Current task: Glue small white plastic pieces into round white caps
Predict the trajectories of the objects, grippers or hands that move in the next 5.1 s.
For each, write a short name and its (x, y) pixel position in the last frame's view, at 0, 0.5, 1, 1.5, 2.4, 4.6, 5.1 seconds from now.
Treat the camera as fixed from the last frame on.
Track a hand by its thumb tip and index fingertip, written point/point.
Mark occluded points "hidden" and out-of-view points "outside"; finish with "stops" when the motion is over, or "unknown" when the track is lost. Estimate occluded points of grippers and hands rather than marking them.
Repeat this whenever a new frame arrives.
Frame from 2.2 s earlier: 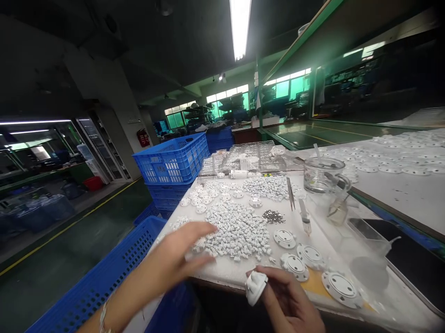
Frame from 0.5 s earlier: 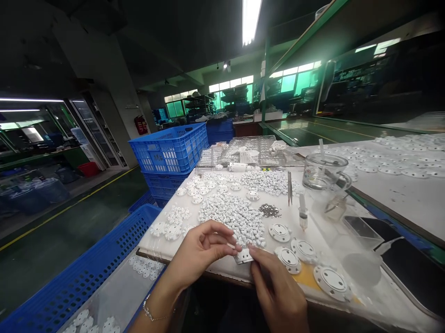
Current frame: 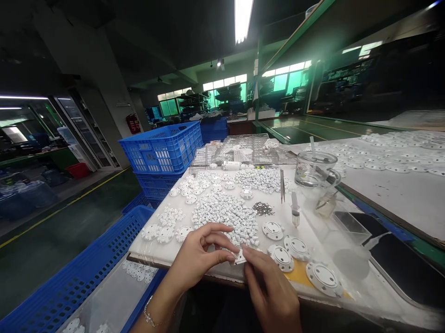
round white cap: (240, 257) (243, 262) (248, 265) (236, 257) (227, 244) (227, 247) (227, 248)
translucent glue squeeze bottle: (349, 260) (349, 260) (349, 260) (349, 260) (296, 264) (368, 264) (368, 264)
left hand: (237, 255)/(232, 232) (243, 264)/(244, 254) (244, 270)/(255, 251) (234, 259)/(234, 242) (229, 242)/(225, 238) stops
right hand: (250, 264)/(242, 253) (255, 270)/(248, 261) (257, 263)/(255, 258) unknown

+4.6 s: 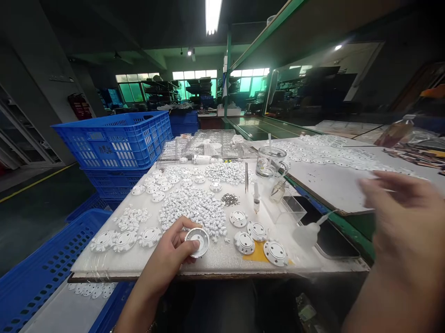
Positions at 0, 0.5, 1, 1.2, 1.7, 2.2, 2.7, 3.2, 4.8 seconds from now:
thin dark stick: hidden hidden (217, 231) (220, 231) (220, 236) (313, 171) (308, 165) hidden hidden
left hand: (200, 239)/(197, 234) (201, 239)/(198, 234) (197, 236)/(193, 231) (198, 236)/(195, 231) (197, 236)/(193, 231) (196, 236)/(193, 233) (197, 236)/(194, 232) (207, 243)/(203, 234) (159, 210)/(163, 213)

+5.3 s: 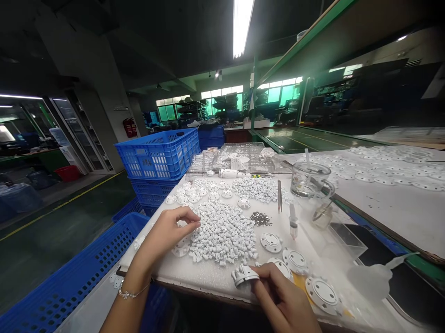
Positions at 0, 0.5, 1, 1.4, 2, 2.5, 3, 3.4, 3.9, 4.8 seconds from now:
round white cap: (245, 276) (248, 276) (248, 271) (249, 272) (251, 276) (254, 277) (251, 276) (251, 280) (248, 285) (226, 256)
translucent glue squeeze bottle: (369, 281) (369, 281) (369, 281) (369, 281) (369, 281) (369, 281) (403, 307) (283, 297) (277, 290) (292, 310)
small white plastic piece: (200, 221) (239, 266) (246, 268) hidden hidden hidden hidden hidden hidden hidden
left hand: (200, 222)/(200, 225) (238, 267)/(246, 265) (246, 273)/(254, 265) (248, 271)/(254, 266) (246, 287)/(259, 277) (245, 282)/(261, 275) (243, 283)/(256, 274) (252, 288)/(257, 276) (249, 287)/(258, 279) (229, 251)/(220, 243)
right hand: (257, 276)/(252, 280) (264, 281)/(254, 264) (261, 280)/(252, 267) (261, 280)/(253, 269) (266, 282)/(262, 276) (333, 299)/(353, 291) (365, 274)/(368, 276) (255, 281)/(256, 279) (250, 274)/(257, 284) (266, 297)/(282, 290)

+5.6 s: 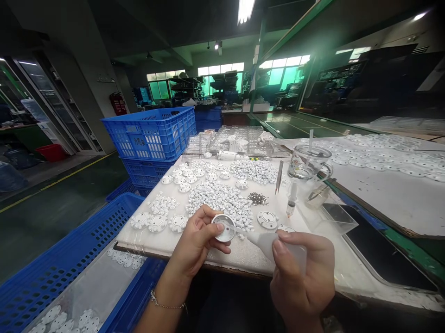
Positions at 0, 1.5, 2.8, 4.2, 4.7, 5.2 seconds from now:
round white cap: (223, 228) (222, 230) (223, 229) (221, 229) (221, 231) (227, 242)
translucent glue squeeze bottle: (282, 250) (368, 263) (356, 251) stops
thin dark stick: hidden hidden (306, 230) (413, 180) (369, 175) hidden
left hand: (227, 223)/(216, 220) (227, 227)/(216, 221) (227, 224)/(215, 222) (226, 225)/(216, 222) (225, 227)/(216, 224) (229, 239)/(221, 228)
right hand: (278, 240)/(279, 237) (344, 251)/(385, 258) (356, 252)/(339, 243) (428, 171)/(412, 178) (368, 173)/(357, 177) (301, 263)/(296, 245)

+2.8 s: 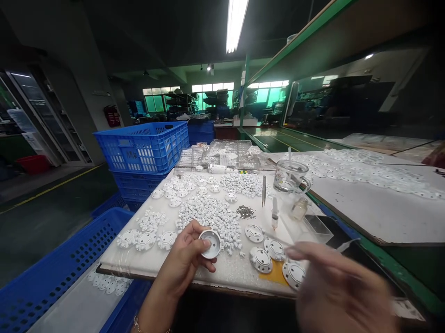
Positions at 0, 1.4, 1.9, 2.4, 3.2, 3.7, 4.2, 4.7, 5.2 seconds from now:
round white cap: (209, 244) (208, 244) (207, 246) (213, 257) (223, 259) (221, 261) (224, 262) stops
thin dark stick: (282, 242) (365, 194) (334, 189) hidden hidden hidden hidden hidden hidden
small white plastic piece: hidden hidden hidden hidden hidden hidden (248, 189) (228, 257) hidden
left hand: (213, 238)/(202, 236) (212, 240)/(203, 237) (212, 241)/(203, 238) (214, 254)/(208, 243) (229, 213)/(230, 200) (231, 189)/(230, 184) (246, 191)/(247, 192) (231, 252)/(233, 256) (226, 258)/(231, 256)
right hand: (321, 261)/(308, 253) (372, 187)/(364, 192) (333, 188)/(326, 190) (278, 275)/(274, 257) (232, 257)/(229, 266) (230, 260)/(228, 267) (236, 265)/(229, 255) (233, 263)/(228, 258) (232, 265)/(227, 264)

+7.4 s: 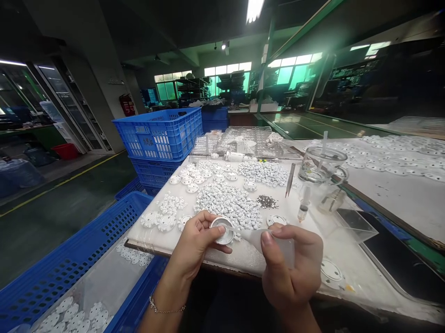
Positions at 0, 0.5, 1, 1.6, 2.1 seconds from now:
translucent glue squeeze bottle: (276, 245) (277, 245) (355, 273) (352, 249) (352, 249)
right hand: (262, 235)/(272, 232) (265, 237)/(275, 234) (351, 262)/(372, 268) (396, 246)/(418, 251) (342, 185)/(349, 186)

